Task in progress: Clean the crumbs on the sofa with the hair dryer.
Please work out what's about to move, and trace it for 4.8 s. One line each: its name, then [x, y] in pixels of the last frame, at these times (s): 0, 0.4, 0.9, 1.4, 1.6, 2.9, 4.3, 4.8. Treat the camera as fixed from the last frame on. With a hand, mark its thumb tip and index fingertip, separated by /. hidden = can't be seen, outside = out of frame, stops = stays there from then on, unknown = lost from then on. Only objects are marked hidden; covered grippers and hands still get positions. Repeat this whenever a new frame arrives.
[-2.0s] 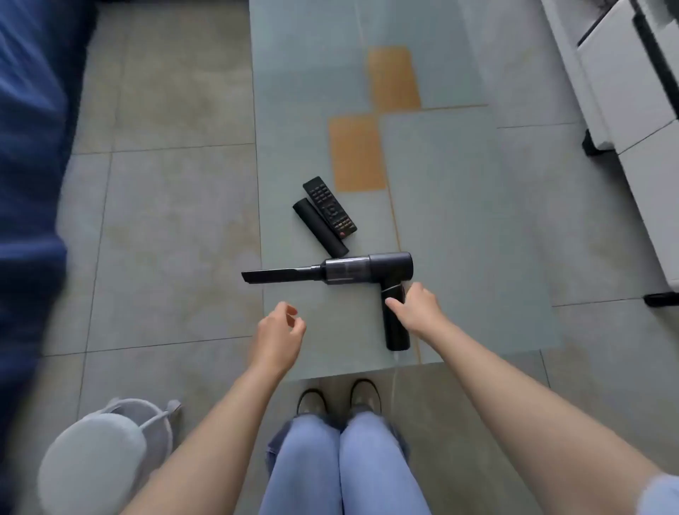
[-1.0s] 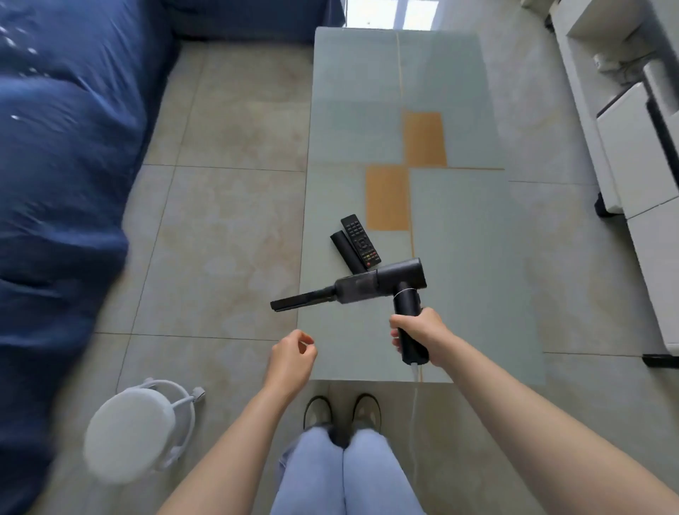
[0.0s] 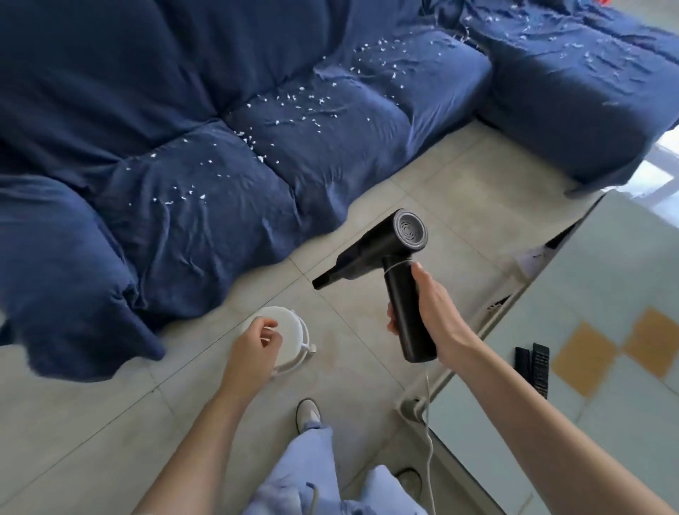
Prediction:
black hair-dryer-shaped handheld vacuum: [386, 246] [259, 164] [188, 75] [150, 46] [145, 71] [198, 162] [197, 175] [211, 174]
left hand: [275, 335]/[279, 328] [200, 274]/[198, 265] [163, 192]/[166, 189] [140, 154]/[141, 153] [132, 162]/[133, 159] [184, 213]/[185, 210] [201, 221]/[186, 211] [201, 221]/[186, 211]
right hand: [411, 263]/[393, 291] [276, 181]/[270, 206] [204, 79]/[209, 106] [154, 58]/[171, 72] [148, 89]/[162, 94] [203, 180]/[212, 181] [206, 193]/[213, 192] [219, 192]/[226, 192]

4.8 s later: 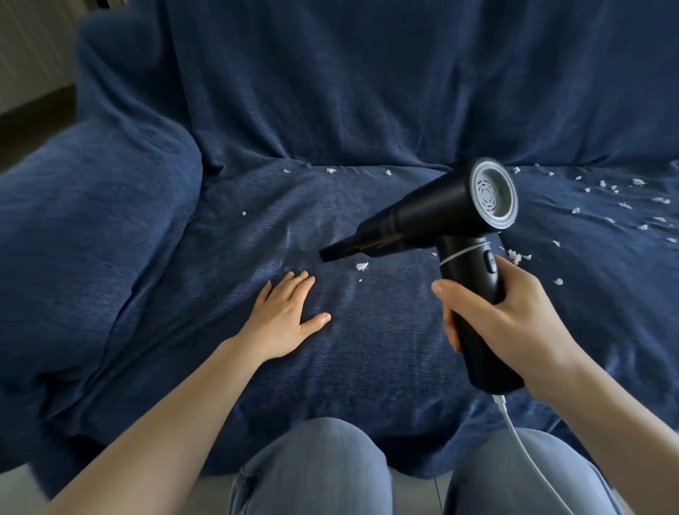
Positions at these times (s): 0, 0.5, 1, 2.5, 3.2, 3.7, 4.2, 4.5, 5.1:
black hair-dryer-shaped handheld vacuum: [448, 216] [494, 211] [522, 228] [347, 146] [350, 138] [371, 126] [366, 134] [359, 132] [415, 117]
left hand: [325, 311]/[312, 272] [335, 308]/[321, 276] [343, 315]/[321, 277] [327, 279]/[304, 254] [330, 277]/[311, 257] [329, 279]/[310, 263] [327, 282]/[311, 270] [312, 278]/[309, 290] [315, 278]/[312, 285]
right hand: [434, 280]/[457, 292] [481, 285]/[506, 301] [507, 307]/[530, 325] [344, 199]/[361, 201] [349, 186]/[363, 188] [370, 168]/[380, 173] [362, 171]/[371, 179] [355, 168]/[363, 176] [404, 153]/[413, 161]

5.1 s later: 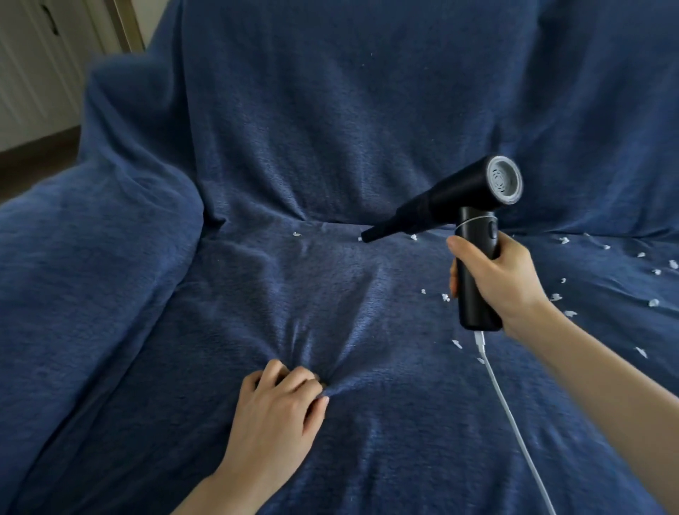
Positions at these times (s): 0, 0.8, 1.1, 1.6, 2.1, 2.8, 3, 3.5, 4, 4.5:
black hair-dryer-shaped handheld vacuum: [467, 195] [499, 198] [385, 198] [364, 200] [453, 185] [594, 244] [646, 259] outside outside outside
left hand: [323, 397]/[319, 402] [324, 398]/[318, 408] [324, 402]/[316, 415] [327, 409]/[319, 418] [324, 403]/[316, 417] [410, 408]/[393, 368] [423, 413]/[401, 365] [419, 411]/[395, 366] stops
right hand: [450, 238]/[461, 248] [479, 241]/[491, 249] [372, 247]/[384, 258] [355, 242]/[365, 253] [438, 232]/[451, 242] [578, 303]/[591, 309] [628, 324]/[643, 331] outside outside outside

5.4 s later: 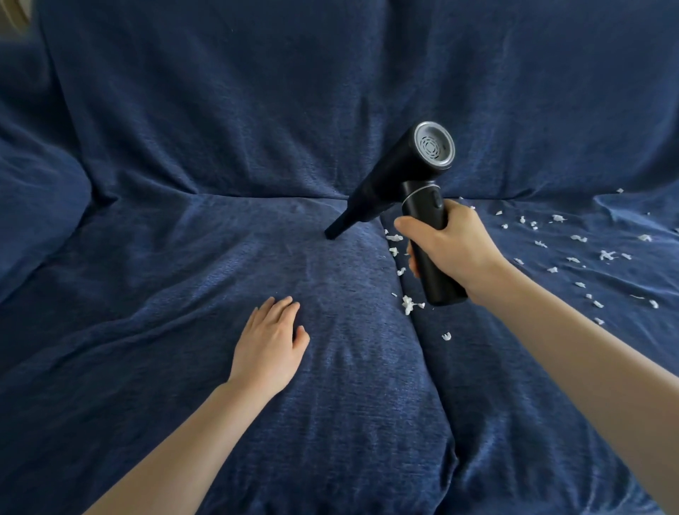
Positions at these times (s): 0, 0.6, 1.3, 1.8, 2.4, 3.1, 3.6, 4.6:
black hair-dryer-shaped handheld vacuum: [406, 172] [489, 199] [586, 248] [647, 272] outside outside [552, 236] [541, 205]
left hand: [301, 321]/[295, 295] [324, 328]/[321, 302] [378, 353]/[339, 306] [375, 351]/[338, 307] [410, 370]/[380, 327] [435, 377]/[399, 335] [442, 373]/[417, 333] [436, 385]/[449, 347]
right hand: [397, 218]/[413, 224] [478, 254]/[496, 261] [577, 318]/[598, 331] [636, 348]/[662, 363] outside [653, 321]/[675, 335] [547, 291]/[561, 296] [533, 254]/[547, 258]

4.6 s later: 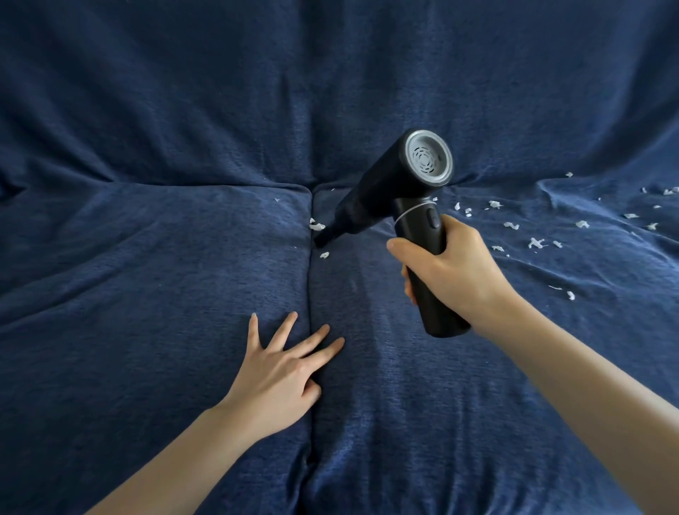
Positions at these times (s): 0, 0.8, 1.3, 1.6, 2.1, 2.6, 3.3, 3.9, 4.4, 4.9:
black hair-dryer-shaped handheld vacuum: [398, 184] [399, 189] [378, 185] [378, 182] [412, 174] [405, 160] [364, 144] [387, 147] [441, 147] [475, 146]
left hand: [312, 385]/[337, 343] [334, 363]/[345, 325] [349, 363]/[345, 319] [351, 364]/[348, 324] [363, 350]/[358, 317] [366, 345]/[365, 311] [375, 320]/[377, 283] [387, 309]/[380, 272] [404, 298]/[386, 266] [410, 300]/[389, 266]
right hand: [391, 241]/[409, 245] [389, 236]/[406, 240] [368, 229]/[382, 233] [367, 222]/[382, 226] [403, 221]/[420, 227] [393, 207]/[407, 214] [353, 180]/[368, 187] [380, 180]/[393, 184] [428, 182]/[442, 190] [460, 183]/[473, 189]

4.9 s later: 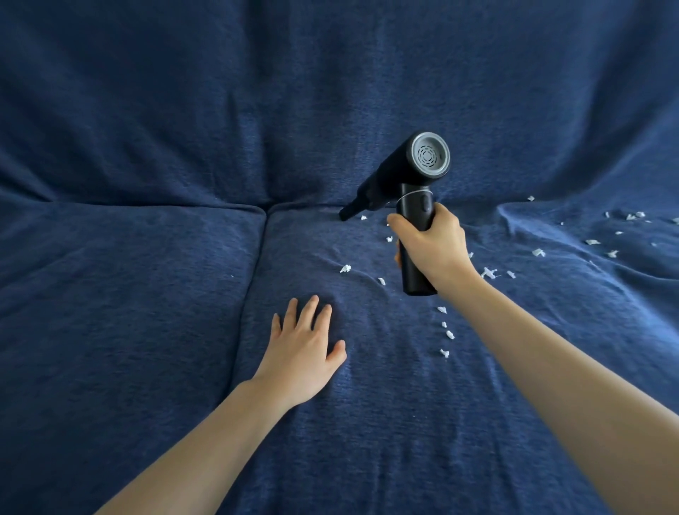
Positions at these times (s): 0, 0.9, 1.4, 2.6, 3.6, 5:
black hair-dryer-shaped handheld vacuum: [406, 176] [431, 177] [463, 185] [548, 243] outside outside
left hand: [342, 339]/[325, 300] [377, 346]/[359, 305] [376, 352]/[361, 310] [389, 352]/[373, 327] [412, 359]/[401, 328] [441, 374]/[409, 333]
right hand: [392, 215]/[408, 221] [417, 212]/[435, 218] [448, 226]/[461, 232] [530, 309]/[553, 319] [678, 350]/outside outside

